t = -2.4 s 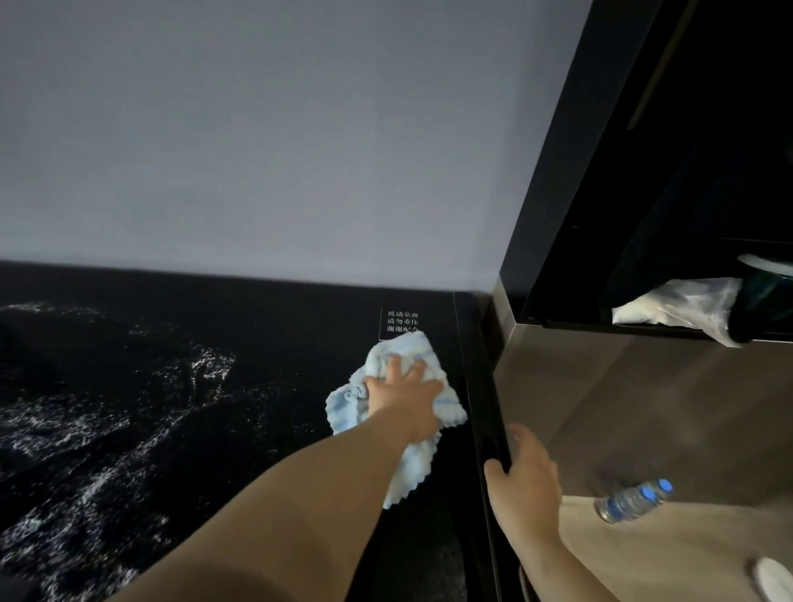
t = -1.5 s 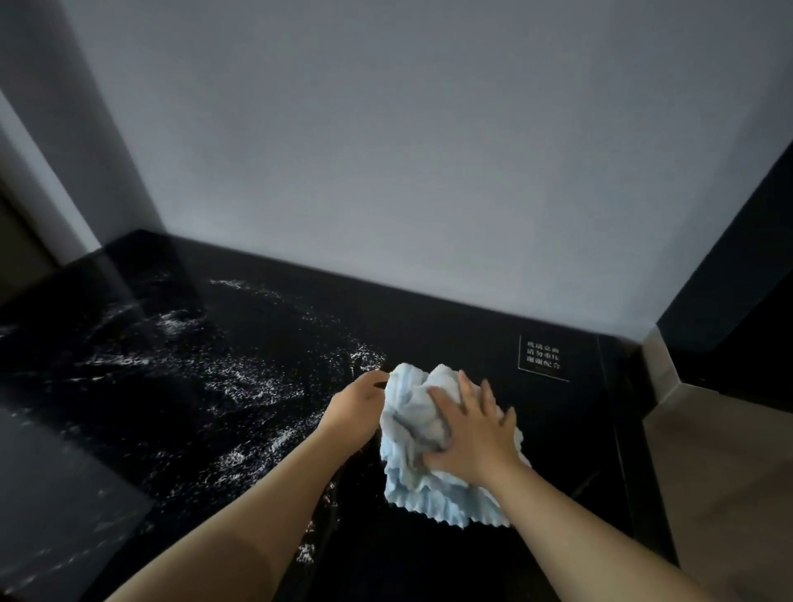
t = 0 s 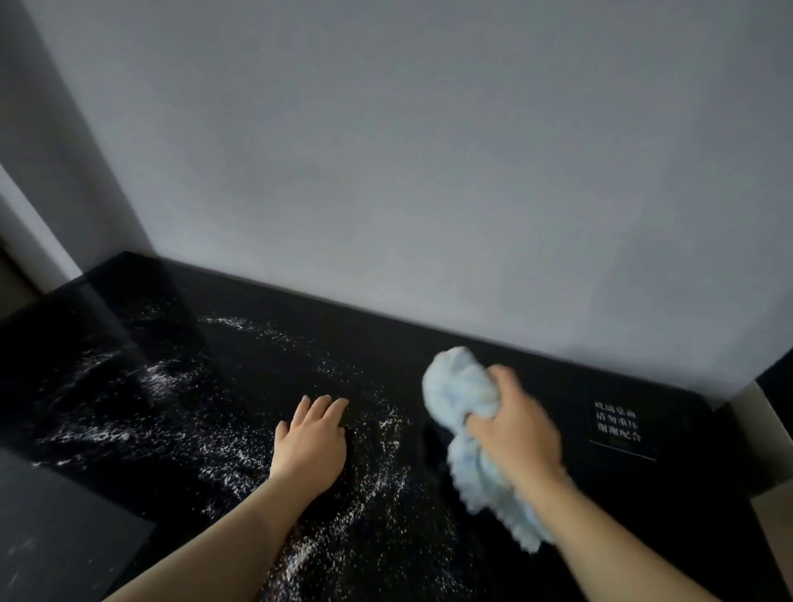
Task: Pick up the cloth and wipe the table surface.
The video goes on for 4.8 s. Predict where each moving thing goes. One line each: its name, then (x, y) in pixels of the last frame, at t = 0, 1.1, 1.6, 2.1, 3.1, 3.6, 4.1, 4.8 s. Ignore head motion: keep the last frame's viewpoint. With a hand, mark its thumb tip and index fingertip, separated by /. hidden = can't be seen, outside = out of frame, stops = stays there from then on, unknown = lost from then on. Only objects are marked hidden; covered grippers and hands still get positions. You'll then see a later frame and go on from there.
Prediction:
light blue cloth: (481, 441) (417, 421) (412, 425) (424, 416) (460, 558) outside outside outside
left hand: (339, 419)/(343, 387) (308, 410)/(312, 386) (308, 414)/(317, 385) (308, 414)/(318, 381) (308, 500)/(313, 465) (302, 549)/(307, 500) (252, 586)/(254, 525) outside/(163, 571)
right hand: (469, 406)/(482, 377) (410, 400)/(392, 369) (373, 418)/(371, 395) (375, 414)/(380, 392) (412, 567)/(414, 529) outside/(509, 562) outside/(603, 588) outside

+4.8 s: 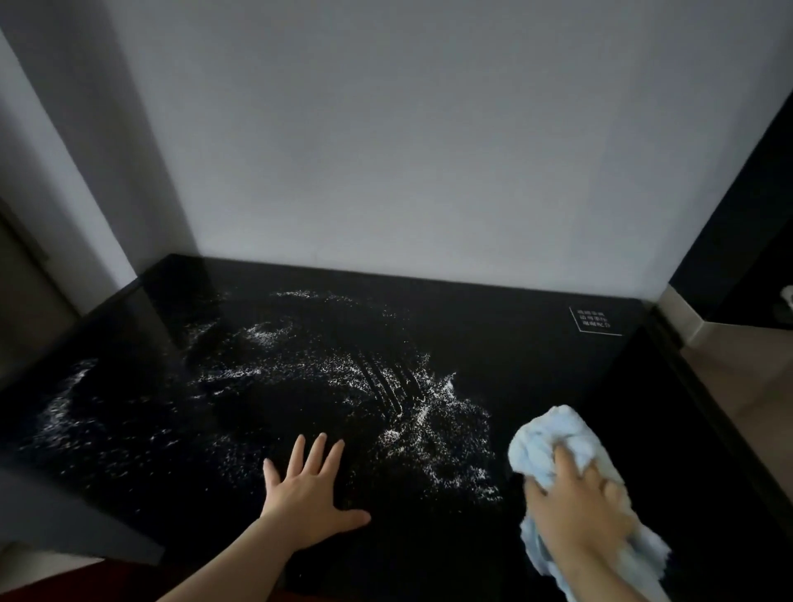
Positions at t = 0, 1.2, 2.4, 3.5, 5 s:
light blue cloth: (580, 496) (467, 482) (532, 422) (492, 437) (578, 302)
left hand: (372, 510)/(339, 430) (372, 508)/(347, 431) (383, 415)/(353, 396) (417, 378)/(395, 369) (425, 322)/(414, 303)
right hand: (526, 468)/(557, 434) (443, 481)/(469, 429) (483, 431)/(506, 404) (465, 415)/(472, 400) (574, 293)/(585, 273)

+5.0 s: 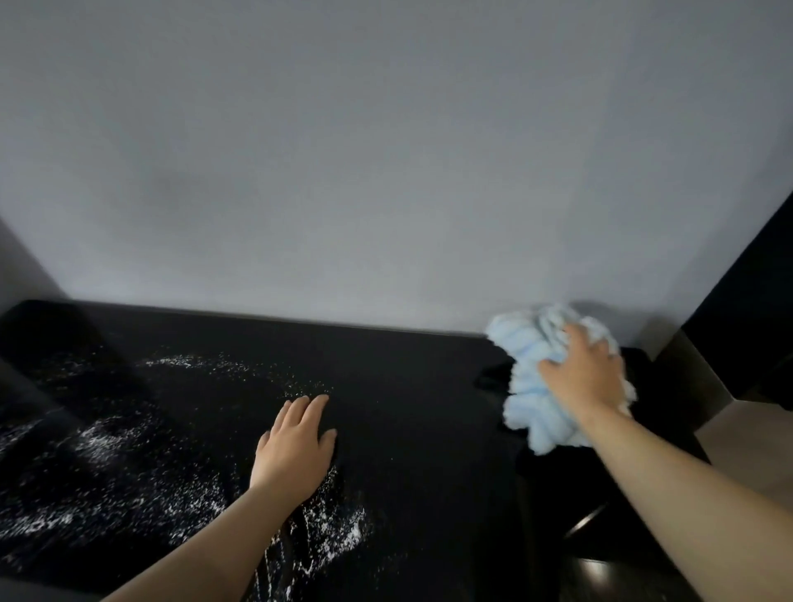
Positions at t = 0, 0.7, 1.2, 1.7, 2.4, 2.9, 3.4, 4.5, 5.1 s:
light blue cloth: (555, 375) (539, 376) (522, 387) (520, 434) (458, 557) outside outside outside outside
left hand: (329, 421)/(320, 386) (324, 417)/(331, 381) (282, 443)/(296, 392) (241, 520)/(248, 454) outside/(158, 586) outside outside outside outside
right hand: (550, 362)/(566, 329) (524, 378)/(533, 347) (517, 390)/(512, 346) (515, 419)/(524, 395) (447, 513)/(466, 459) outside outside outside outside

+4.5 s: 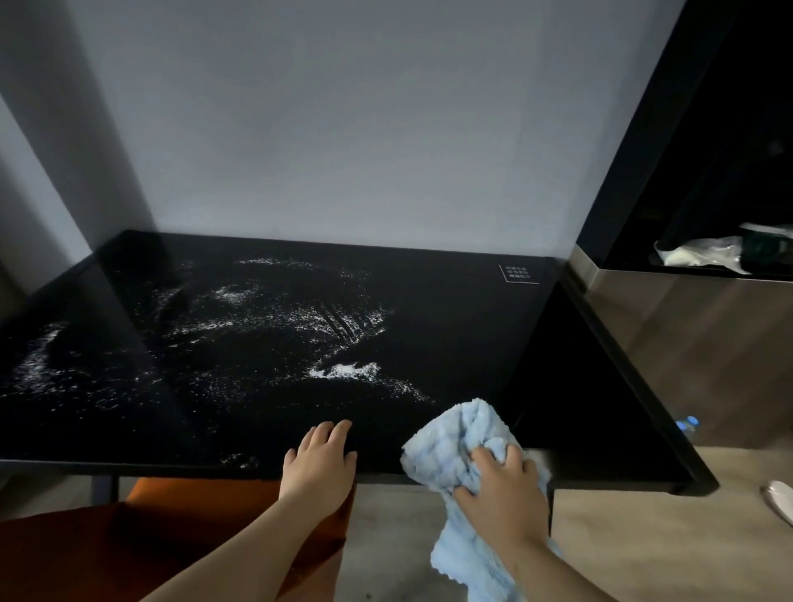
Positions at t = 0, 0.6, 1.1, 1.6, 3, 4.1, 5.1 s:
light blue cloth: (477, 490) (530, 516) (472, 460) (517, 440) (530, 354) (408, 355) (390, 337)
left hand: (353, 443)/(346, 408) (374, 443)/(365, 406) (367, 447)/(358, 410) (364, 431)/(348, 393) (340, 429)/(316, 378) (341, 430)/(319, 379) (255, 364)/(256, 338)
right hand: (448, 517)/(468, 482) (521, 518)/(543, 489) (446, 460)/(456, 437) (487, 463)/(507, 432) (510, 366)/(527, 345) (395, 370)/(391, 350) (395, 320)/(395, 314)

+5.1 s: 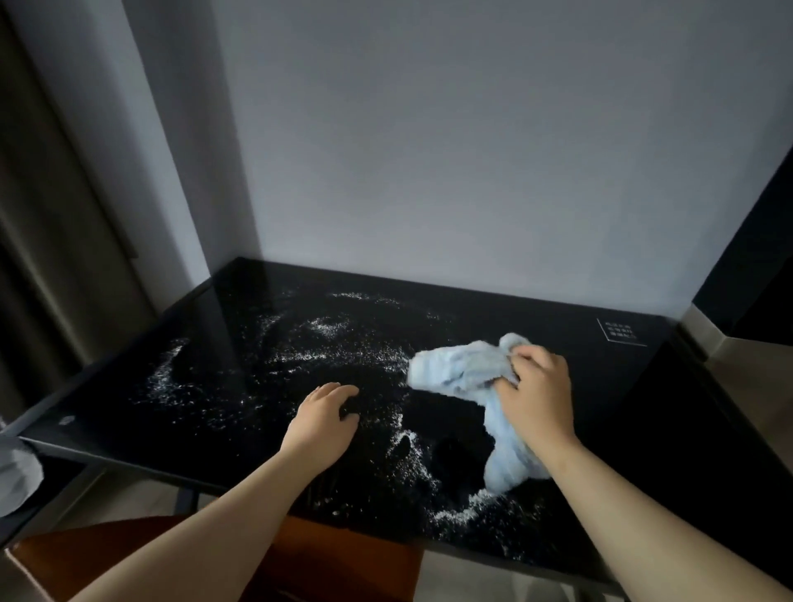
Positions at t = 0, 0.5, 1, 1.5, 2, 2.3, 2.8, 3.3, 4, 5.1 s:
light blue cloth: (493, 397) (376, 369) (272, 376) (73, 288) outside outside (48, 262) (133, 261) (217, 291) (274, 295)
left hand: (355, 407)/(357, 379) (286, 372)/(294, 340) (234, 342)/(248, 321) (11, 255)/(61, 257) outside outside (36, 216)/(34, 215) (137, 239)/(147, 239) (194, 254)/(201, 249) (227, 261)/(244, 248)
right hand: (501, 379)/(499, 372) (396, 337)/(387, 336) (289, 317)/(279, 334) (147, 200)/(138, 216) outside outside unknown

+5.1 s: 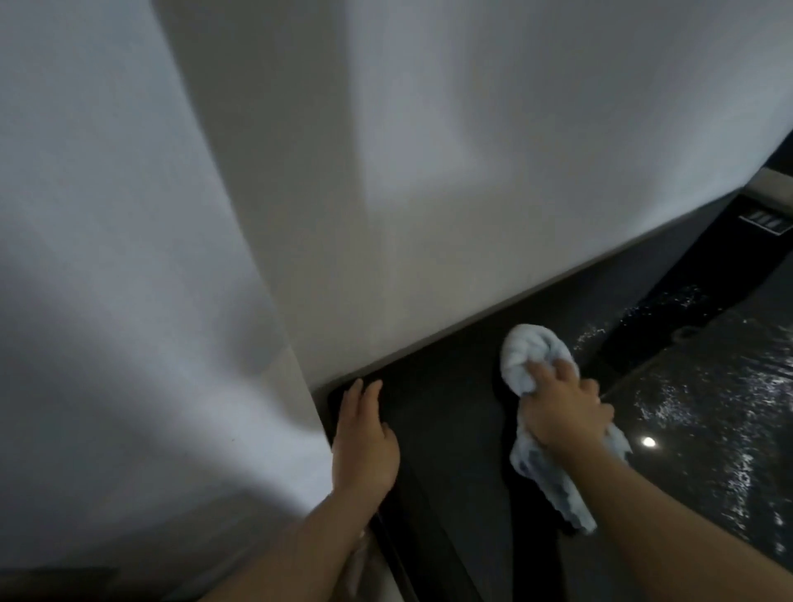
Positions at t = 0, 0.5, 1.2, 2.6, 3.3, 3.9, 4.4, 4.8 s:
light blue cloth: (555, 420) (568, 381) (465, 393) (592, 360) (648, 363) (655, 358) (652, 334) (633, 319)
left hand: (378, 417)/(374, 370) (405, 409)/(372, 354) (419, 429)/(376, 360) (490, 341)/(488, 312) (496, 335)/(487, 311) (508, 331)/(515, 306) (565, 313)/(561, 298) (566, 310)/(566, 285)
right hand: (526, 383)/(533, 352) (536, 346)/(548, 320) (433, 383)/(427, 347) (580, 328)/(589, 301) (629, 338)/(650, 310) (643, 331)/(652, 309) (641, 306)/(657, 286) (619, 291)/(627, 270)

